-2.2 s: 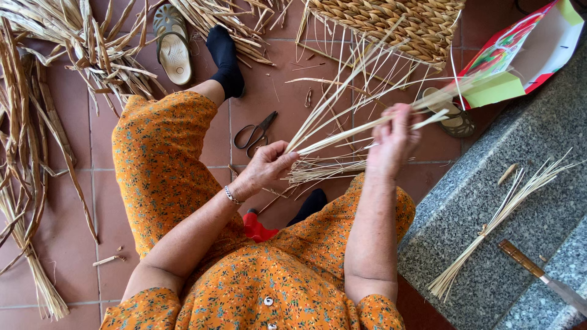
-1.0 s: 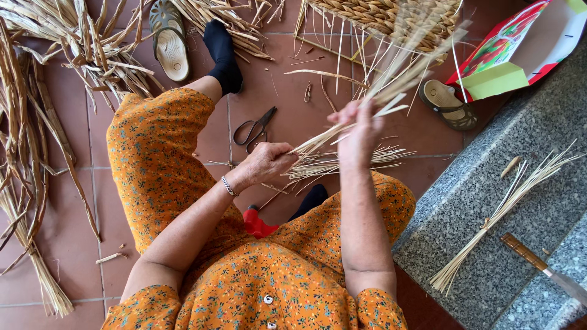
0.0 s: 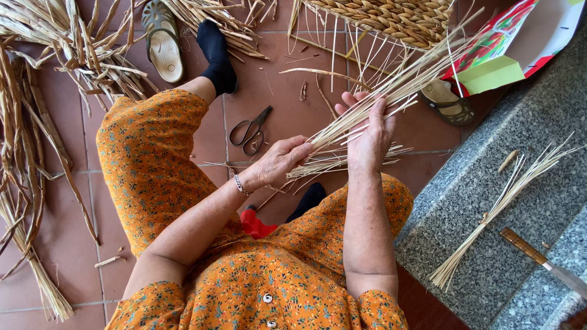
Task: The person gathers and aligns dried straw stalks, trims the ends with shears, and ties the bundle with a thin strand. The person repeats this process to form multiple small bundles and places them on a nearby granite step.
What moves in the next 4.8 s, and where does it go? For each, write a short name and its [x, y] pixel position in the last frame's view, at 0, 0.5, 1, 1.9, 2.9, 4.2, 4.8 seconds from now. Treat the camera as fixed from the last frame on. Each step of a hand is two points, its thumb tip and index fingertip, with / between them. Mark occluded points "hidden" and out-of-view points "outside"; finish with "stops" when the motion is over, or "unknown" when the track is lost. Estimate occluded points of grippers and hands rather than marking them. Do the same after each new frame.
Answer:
bundle of long pale straw stalks: [381, 99] [354, 69] [323, 43] [278, 23] [306, 41] [279, 35] [268, 20]
few short straw pieces: [381, 119] [383, 117] [319, 133] [275, 202] [297, 119] [300, 132] hidden
left hand: [311, 149]/[308, 156] [305, 137]/[311, 137] [294, 120]/[301, 120] [273, 92]/[272, 88] [284, 116]/[288, 117] [280, 113]/[287, 109] [264, 94]/[271, 91]
right hand: [384, 100]/[375, 92] [382, 98]/[368, 90] [303, 126]/[309, 129] [286, 211]/[283, 202] [291, 114]/[290, 110] [283, 121]/[285, 114] [262, 194]/[255, 179]

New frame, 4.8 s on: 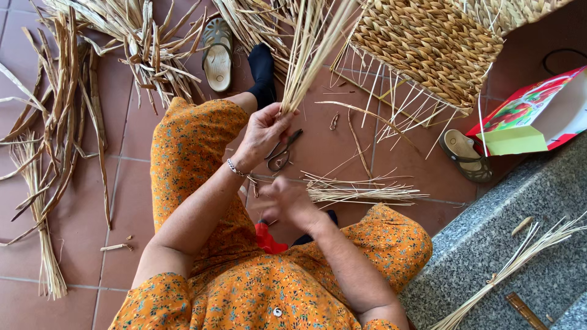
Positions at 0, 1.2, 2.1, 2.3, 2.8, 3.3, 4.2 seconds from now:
bundle of long pale straw stalks: [310, 50] [377, 120] [370, 110] [359, 97] [344, 91] [329, 64] [335, 87]
few short straw pieces: hidden [360, 146] [379, 138] [359, 144] [322, 170] [286, 193] [364, 157]
left hand: [291, 115]/[298, 114] [297, 162]/[305, 158] [302, 156]/[304, 154] [306, 150]/[305, 148] [303, 142]/[305, 140] [296, 129]/[301, 133] [306, 148]/[306, 149]
right hand: [268, 209]/[265, 193] [358, 131]/[354, 111] [344, 138]/[350, 125] [326, 141]/[329, 141] [324, 152]/[322, 159] [284, 191]/[285, 191] [335, 140]/[335, 141]

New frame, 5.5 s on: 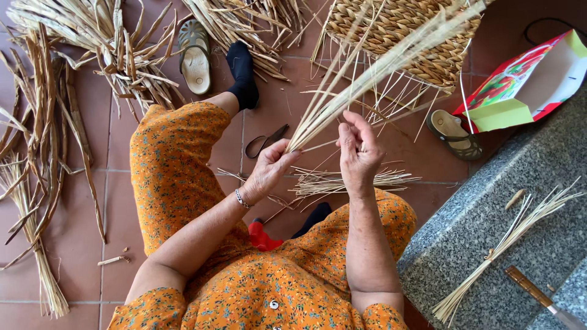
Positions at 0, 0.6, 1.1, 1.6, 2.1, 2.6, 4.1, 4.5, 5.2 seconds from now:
bundle of long pale straw stalks: [356, 90] [353, 90] [351, 94] [321, 77] [328, 78] [335, 86] [288, 67] [287, 59] [292, 49]
few short straw pieces: [358, 147] [351, 140] [346, 138] hidden hidden hidden [301, 155] [296, 159] [320, 153]
left hand: [297, 154]/[302, 151] [296, 153]/[304, 152] [296, 152]/[302, 157] [287, 141]/[294, 141] [289, 143]/[295, 140] [291, 148]/[297, 142] [282, 129]/[289, 132] [280, 122]/[287, 130] [273, 120]/[278, 129]
right hand: [342, 126]/[345, 115] [333, 124]/[344, 113] [330, 124]/[335, 120] [292, 167]/[290, 167] [324, 129]/[325, 127] [314, 134]/[316, 129] [289, 151]/[292, 133] [282, 164]/[288, 157] [270, 188]/[270, 189]

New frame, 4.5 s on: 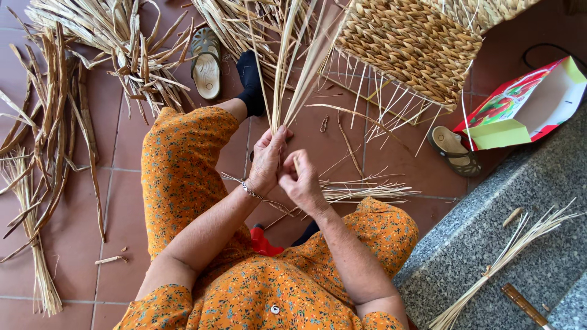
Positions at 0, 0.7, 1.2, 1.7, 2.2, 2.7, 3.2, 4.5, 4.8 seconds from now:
bundle of long pale straw stalks: [293, 69] [298, 60] [310, 81] [313, 92] [279, 106] [283, 111] [335, 122] [365, 112] [310, 98]
few short straw pieces: [297, 167] [326, 163] [344, 161] [339, 157] [343, 183] [331, 151] stops
left hand: [283, 130]/[289, 137] [277, 128]/[281, 137] [279, 147]/[281, 158] [280, 148]/[284, 158] [256, 146]/[267, 157] [262, 160]/[267, 169] [284, 175]/[289, 182] [271, 136]/[279, 135] [299, 141]/[292, 128]
right hand: [283, 171]/[289, 164] [270, 194]/[270, 196] [367, 131]/[340, 127] [363, 132]/[335, 130] [338, 167]/[337, 173] [319, 150]/[315, 150] [306, 142]/[308, 123] [317, 136]/[317, 138] [286, 155]/[293, 159]

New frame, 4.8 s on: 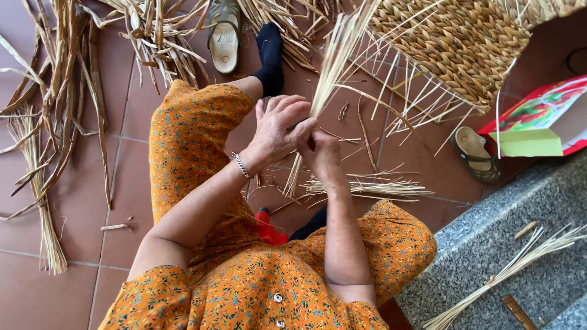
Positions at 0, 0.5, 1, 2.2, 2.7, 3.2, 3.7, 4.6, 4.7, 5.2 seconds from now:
bundle of long pale straw stalks: [328, 81] [260, 82] [259, 96] [339, 96] [347, 97] stops
dark metal shears: [283, 135] [283, 135] [290, 147] [347, 118] [326, 134] [324, 134] [326, 134] [337, 131] [329, 133] [329, 138]
left hand: [312, 126]/[306, 111] [266, 98]/[272, 100] [260, 121]/[259, 121] [311, 121]/[309, 115] stops
right hand: [297, 138]/[303, 143] [290, 141]/[287, 139] [275, 158]/[290, 156] [358, 164]/[350, 120] [321, 161]/[329, 132] [331, 157]/[318, 141] [332, 158]/[323, 137] [344, 158]/[325, 132] [333, 156]/[318, 135] [331, 158]/[323, 139]

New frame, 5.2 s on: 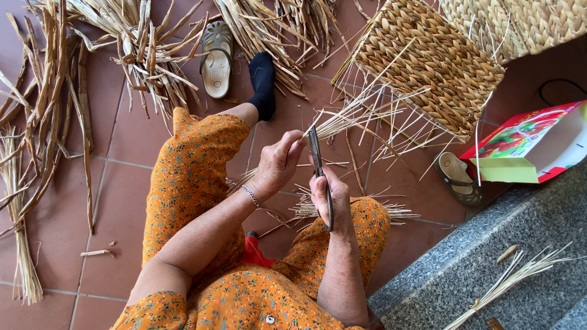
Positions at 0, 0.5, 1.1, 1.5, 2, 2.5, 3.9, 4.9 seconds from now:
bundle of long pale straw stalks: [338, 120] [331, 126] [324, 128] [321, 125] [319, 127] [319, 124] [324, 138] [321, 145]
dark metal shears: [318, 172] [334, 171] [337, 171] [332, 169] [332, 170] [355, 176] [330, 174] [331, 169]
left hand: [303, 143]/[301, 134] [301, 143]/[301, 138] [299, 149]/[294, 143] [295, 146]/[293, 146] [293, 149]/[291, 145] [292, 149]/[289, 148] [296, 160]/[298, 154] [295, 161]/[294, 154]
right hand: [320, 179]/[313, 159] [344, 172]/[323, 165] [347, 181]/[332, 150] [353, 180]/[317, 154] [365, 176]/[315, 154] [375, 187]/[341, 156] [344, 187]/[317, 156] [354, 179]/[313, 151]

